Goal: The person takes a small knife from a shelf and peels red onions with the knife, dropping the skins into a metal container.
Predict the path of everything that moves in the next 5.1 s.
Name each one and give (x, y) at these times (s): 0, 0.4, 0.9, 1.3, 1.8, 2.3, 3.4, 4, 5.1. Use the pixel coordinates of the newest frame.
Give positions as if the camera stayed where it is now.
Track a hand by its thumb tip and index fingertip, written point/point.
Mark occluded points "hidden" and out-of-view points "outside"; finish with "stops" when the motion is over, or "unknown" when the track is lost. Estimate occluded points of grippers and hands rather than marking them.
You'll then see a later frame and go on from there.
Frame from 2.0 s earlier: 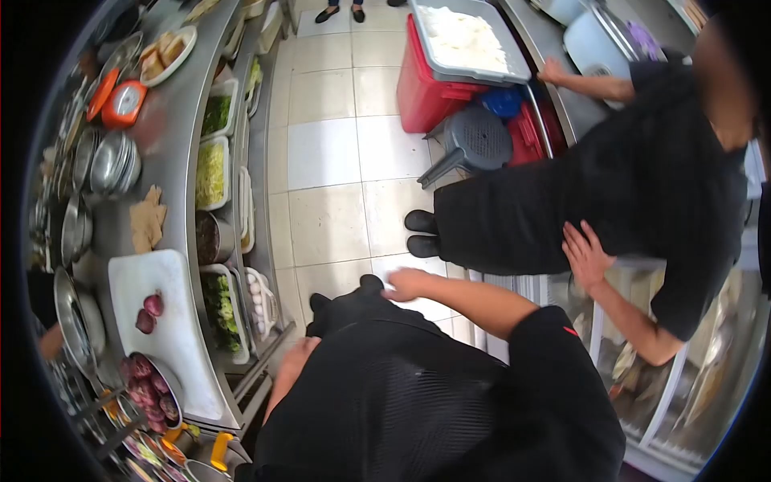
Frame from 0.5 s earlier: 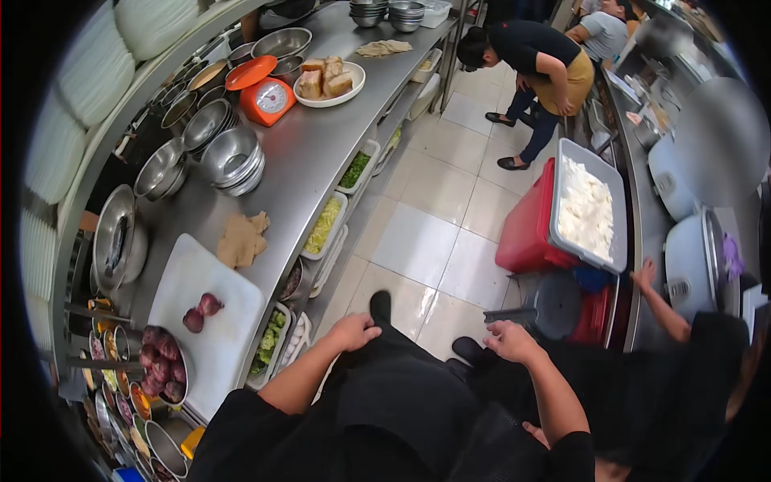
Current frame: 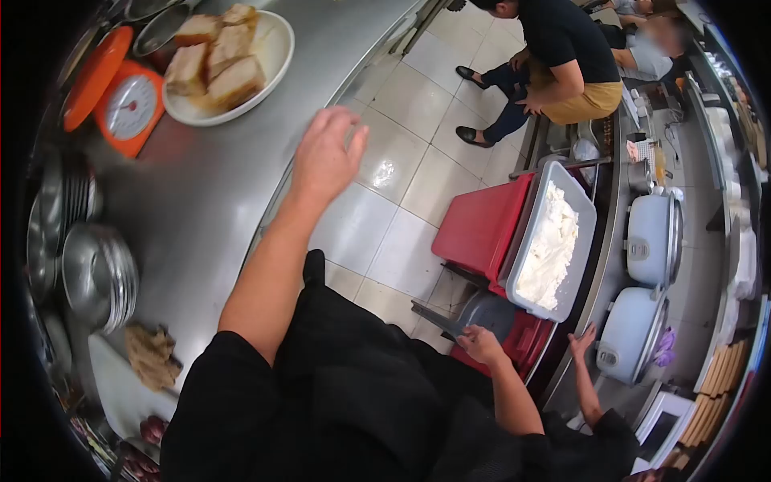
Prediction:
left hand: (361, 133)/(352, 121) (361, 74)/(355, 48) (332, 63)/(322, 35) (310, 69)/(296, 39) (334, 62)/(315, 32) (538, 130)/(534, 125) (514, 163)/(499, 163) (520, 184)/(503, 186) (403, 165)/(381, 153)
right hand: (460, 338)/(465, 332) (450, 241)/(452, 238) (534, 168)/(554, 156) (532, 166)/(555, 155) (547, 166)/(564, 158) (612, 193)/(623, 183) (612, 226)/(623, 224) (612, 210)/(625, 207) (608, 195)/(621, 196)

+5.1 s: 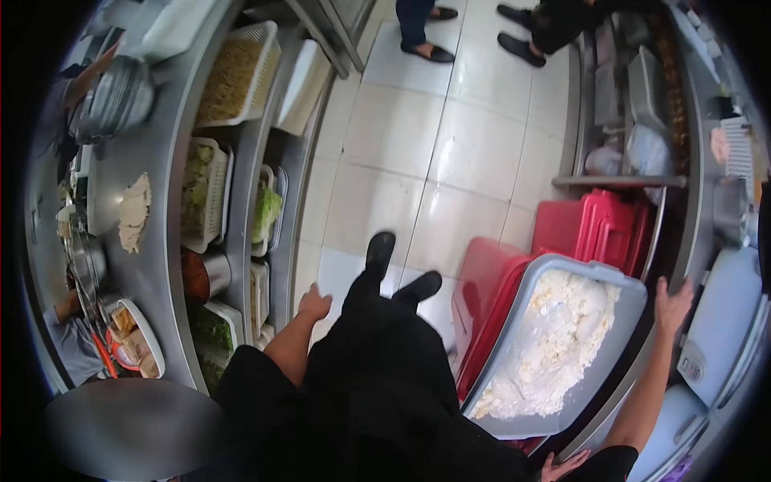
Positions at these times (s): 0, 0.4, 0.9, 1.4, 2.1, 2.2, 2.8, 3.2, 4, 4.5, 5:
left hand: (330, 297)/(311, 282) (332, 257)/(323, 245) (317, 257)/(316, 249) (343, 353)/(340, 336) (306, 406)/(304, 393) (298, 409)/(296, 397) (316, 463)/(310, 455) (302, 473)/(299, 464) outside outside outside
right hand: (667, 278)/(691, 276) (560, 349)/(596, 320) (444, 407)/(453, 405) (396, 451)/(398, 447) (370, 476)/(372, 473) (371, 480)/(374, 476) (371, 480)/(370, 478) (361, 481)/(366, 480) outside outside outside

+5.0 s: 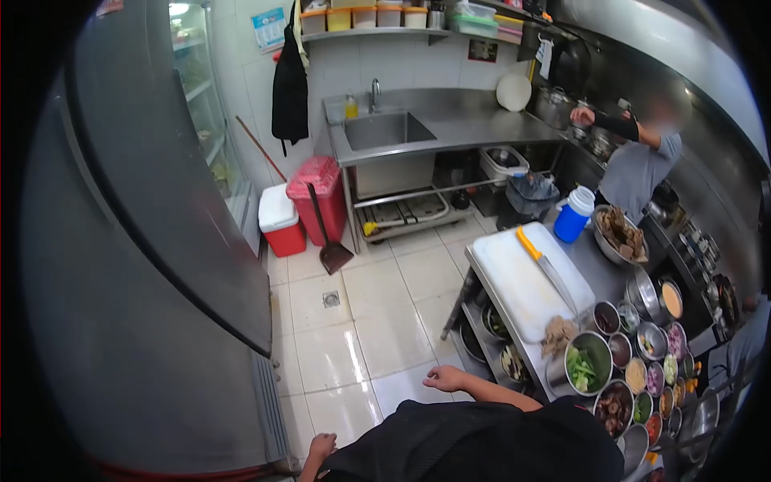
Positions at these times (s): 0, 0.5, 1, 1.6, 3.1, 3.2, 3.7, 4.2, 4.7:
small knife: hidden hidden hidden hidden (428, 0) (413, 10) (405, 115) (487, 258) (537, 323)
left hand: (338, 433)/(336, 440) (343, 360)/(340, 368) (326, 290)/(324, 299) (351, 161)/(359, 174) (363, 143)/(364, 159) (359, 129)/(363, 143) (399, 129)/(404, 133) (472, 257)/(467, 260) (530, 317)/(518, 322)
right hand: (423, 383)/(429, 376) (445, 213)/(448, 213) (397, 108)/(400, 105) (443, 28)/(445, 28) outside (415, 4)/(416, 2) (393, 125)/(395, 122) (473, 271)/(482, 278) (533, 399)/(549, 406)

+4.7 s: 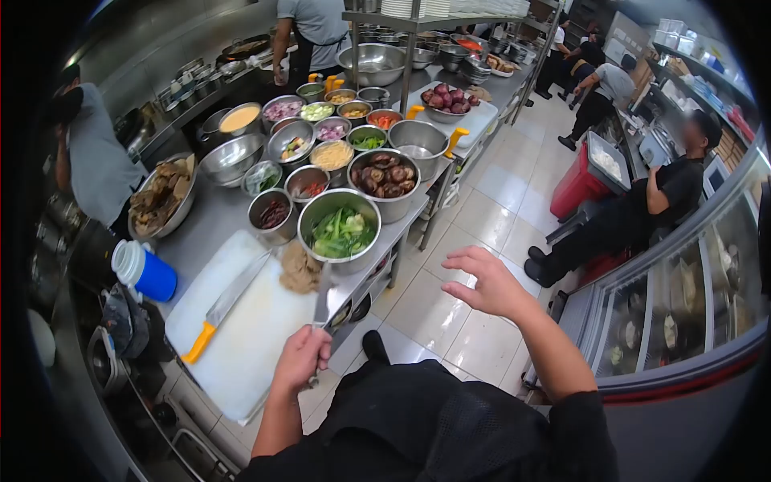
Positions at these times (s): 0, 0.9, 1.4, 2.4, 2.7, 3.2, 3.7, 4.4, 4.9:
small knife: (320, 316) (417, 127) (425, 131) (444, 122) (447, 125) (445, 118) (406, 143) (423, 305) outside
red onion: hidden (474, 95) (470, 97) (439, 119) (445, 120) (448, 115) (435, 132) (434, 288) (448, 479)
large steel mixing bowl: (372, 63) (372, 63) (372, 63) (372, 63) (372, 63) (372, 63) (372, 63) (292, 94) (244, 124)
left hand: (319, 329)/(328, 342) (430, 135)/(429, 141) (436, 134)/(438, 144) (445, 130)/(433, 128) (451, 133)/(439, 129) (450, 123)/(437, 125) (413, 132)/(404, 139) (423, 303)/(412, 295) outside
right hand: (447, 290)/(446, 266) (483, 107)/(479, 94) (469, 99)/(469, 95) (444, 120)/(431, 121) (451, 125)/(438, 122) (451, 124)/(441, 115) (448, 137)/(428, 114) (368, 81)/(354, 88) (339, 127)/(318, 134)

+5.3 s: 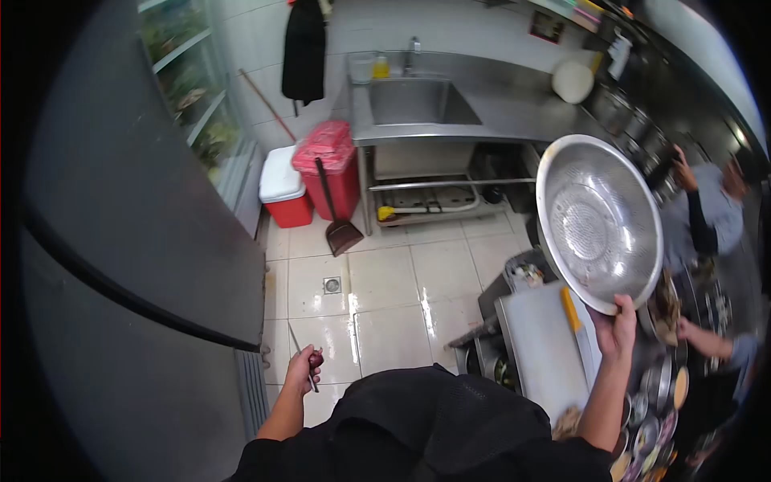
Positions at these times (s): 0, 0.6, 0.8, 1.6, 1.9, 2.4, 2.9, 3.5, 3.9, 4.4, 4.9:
small knife: (301, 353) (286, 339) (271, 300) (354, 258) (345, 232) (353, 285) (416, 379) outside outside outside outside
red onion: (316, 359) (286, 329) (278, 296) (364, 254) (348, 228) (357, 275) (400, 377) outside outside hidden hidden
large steel mixing bowl: (598, 223) (460, 101) (445, 89) (421, 123) (414, 133) (394, 115) hidden hidden hidden hidden hidden
left hand: (309, 346)/(318, 353) (279, 319)/(287, 324) (270, 289)/(278, 293) (348, 255)/(358, 254) (337, 229)/(347, 228) (345, 276)/(352, 272) (388, 386)/(393, 375) outside outside outside outside
right hand: (618, 295)/(609, 282) (469, 115)/(464, 117) (457, 95)/(453, 97) (428, 101)/(427, 99) (432, 121)/(435, 123) (374, 90)/(375, 89) (266, 237)/(263, 231) (246, 459)/(242, 454) outside unknown

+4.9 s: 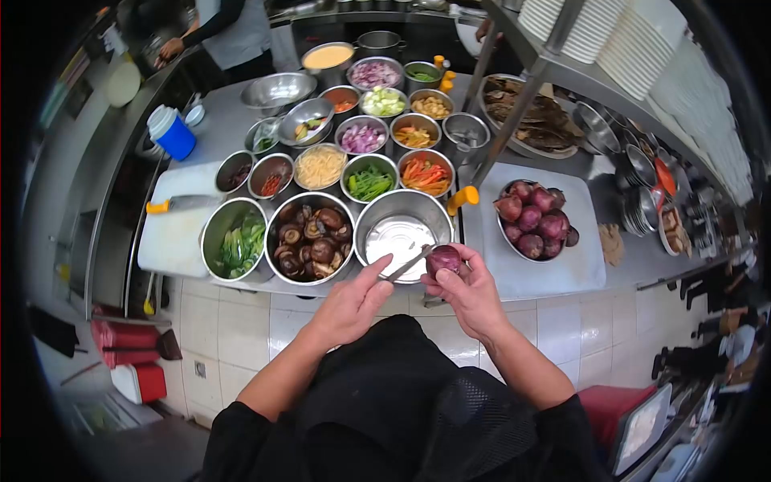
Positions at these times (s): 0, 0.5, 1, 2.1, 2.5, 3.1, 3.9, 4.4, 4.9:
small knife: (404, 268) (398, 269) (398, 254) (408, 240) (409, 242) (416, 254) (419, 262) (428, 259) (413, 232)
red onion: (443, 261) (418, 267) (404, 272) (460, 233) (440, 236) (424, 245) (424, 253) (430, 256) (421, 257)
left hand: (387, 288)/(388, 261) (375, 288)/(383, 263) (379, 265)/(382, 257) (383, 253)/(399, 237) (385, 255)/(395, 235) (391, 267)/(401, 236) (395, 277)/(405, 240) (406, 275)/(414, 246) (398, 248)/(405, 242)
right hand: (439, 273)/(447, 248) (401, 279)/(420, 254) (383, 284)/(414, 259) (447, 241)/(454, 221) (438, 243)/(445, 213) (426, 259)/(431, 223) (426, 268)/(428, 235) (426, 271)/(433, 240) (417, 273)/(427, 242)

